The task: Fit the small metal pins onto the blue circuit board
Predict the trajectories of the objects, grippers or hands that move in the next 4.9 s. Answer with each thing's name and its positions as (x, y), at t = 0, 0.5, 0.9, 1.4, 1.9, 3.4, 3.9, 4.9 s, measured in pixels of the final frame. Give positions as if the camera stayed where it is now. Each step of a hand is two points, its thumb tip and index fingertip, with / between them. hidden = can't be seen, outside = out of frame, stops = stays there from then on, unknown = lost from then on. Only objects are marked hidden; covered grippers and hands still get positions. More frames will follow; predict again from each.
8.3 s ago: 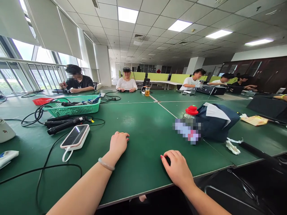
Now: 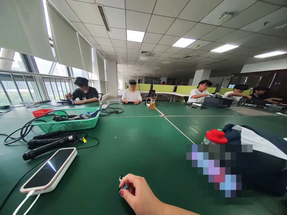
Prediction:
small blue circuit board: (123, 189) (122, 192) (121, 188) (120, 187) (121, 184) (113, 173) stops
right hand: (123, 191)/(121, 189) (125, 189)/(120, 189) (123, 187)/(122, 185) (127, 187)/(120, 187) (127, 182)/(121, 182) (127, 189)/(121, 180) (120, 185)/(115, 175) (122, 182)/(121, 183)

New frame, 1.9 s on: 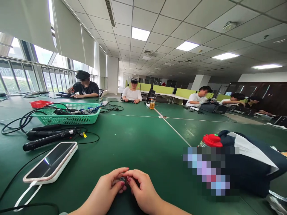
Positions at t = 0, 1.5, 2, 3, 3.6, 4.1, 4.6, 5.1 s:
small blue circuit board: (122, 179) (114, 169) (112, 167) (114, 168) (115, 167) (119, 170) stops
left hand: (125, 181)/(129, 170) (118, 172)/(119, 165) (115, 169)/(116, 162) (116, 169)/(118, 163) (118, 170)/(119, 162) (123, 172)/(124, 164) stops
right hand: (129, 178)/(123, 177) (128, 184)/(121, 175) (121, 180)/(117, 170) (123, 177)/(121, 179) (125, 168)/(124, 172) (124, 170)/(123, 171) (123, 172)/(123, 173) (123, 172)/(122, 169)

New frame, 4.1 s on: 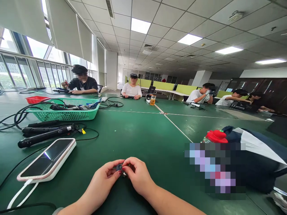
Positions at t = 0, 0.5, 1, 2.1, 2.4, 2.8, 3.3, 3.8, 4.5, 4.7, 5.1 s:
right hand: (124, 168)/(123, 169) (123, 170)/(123, 171) (124, 169)/(122, 167) (124, 169)/(124, 170) (124, 170)/(124, 172) (125, 170)/(125, 171) (125, 169)/(125, 171) (124, 171)/(125, 172) (124, 170)/(125, 172) (124, 171)/(125, 173) (145, 139)/(143, 133)

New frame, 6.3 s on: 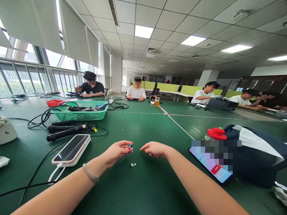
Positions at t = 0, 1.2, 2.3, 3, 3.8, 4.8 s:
small blue circuit board: (130, 146) (127, 161) (128, 162) (127, 161) (126, 161) (130, 165)
small metal pin: hidden hidden hidden (132, 169) (132, 169) (138, 167)
left hand: (132, 151)/(133, 146) (128, 163)/(131, 158) (128, 165)/(128, 162) (128, 163)/(128, 160) (128, 163)/(128, 160) (133, 171)/(129, 165)
right hand: (146, 155)/(140, 154) (133, 165)/(130, 164) (135, 166)/(134, 169) (137, 163)/(135, 166) (136, 166)/(134, 168) (137, 161)/(135, 164)

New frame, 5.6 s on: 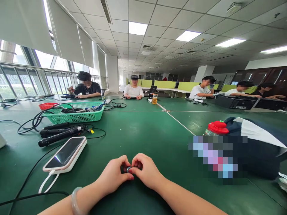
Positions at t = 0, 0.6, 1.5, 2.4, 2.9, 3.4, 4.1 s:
right hand: (131, 170)/(133, 169) (137, 167)/(135, 163) (137, 166)/(138, 168) (135, 163)/(136, 167) (131, 168)/(131, 170) stops

